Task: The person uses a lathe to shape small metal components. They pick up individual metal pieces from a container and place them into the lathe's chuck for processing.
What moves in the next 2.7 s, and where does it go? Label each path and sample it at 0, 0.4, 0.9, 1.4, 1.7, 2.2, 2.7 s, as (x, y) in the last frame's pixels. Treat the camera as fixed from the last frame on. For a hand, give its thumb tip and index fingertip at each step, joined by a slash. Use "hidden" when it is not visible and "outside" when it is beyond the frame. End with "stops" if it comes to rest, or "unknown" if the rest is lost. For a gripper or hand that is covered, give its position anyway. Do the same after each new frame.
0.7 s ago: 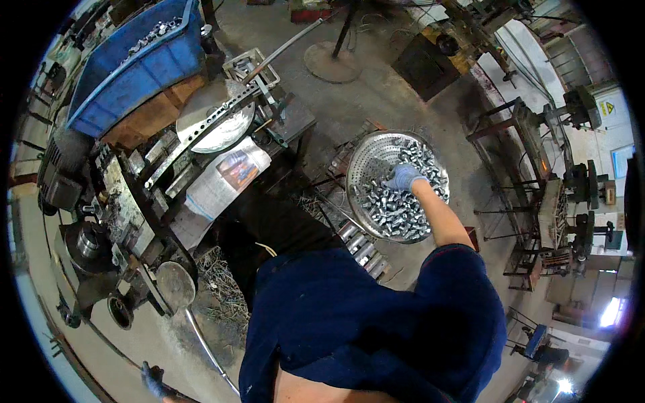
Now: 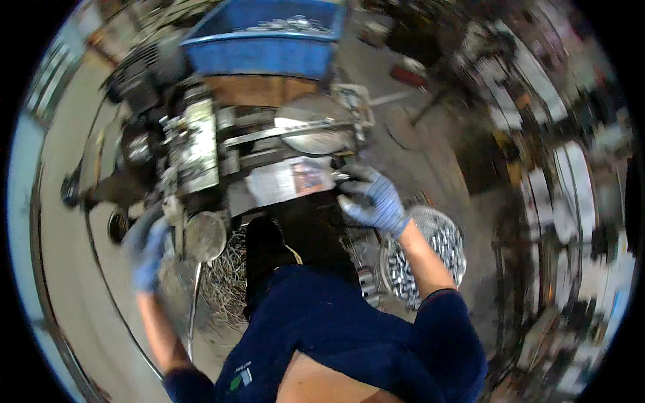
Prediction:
small shiny metal workpiece: (341, 176) (225, 199) (167, 197) (160, 151) (158, 151) (155, 149) (151, 148)
long steel chuck-clamping lever: (107, 287) (107, 287) (107, 287) (107, 287) (107, 287) (111, 310) (92, 299)
left hand: (164, 222)/(160, 206) (216, 194)/(227, 174) (152, 198)/(164, 174) (92, 272)/(96, 259) (114, 333)/(109, 329) (130, 310)/(128, 312) (104, 305)/(97, 301)
right hand: (343, 205)/(343, 188) (239, 231)/(225, 214) (189, 221)/(170, 208) (163, 167)/(170, 145) (153, 174)/(166, 151) (164, 138)/(166, 126) (150, 155)/(150, 140)

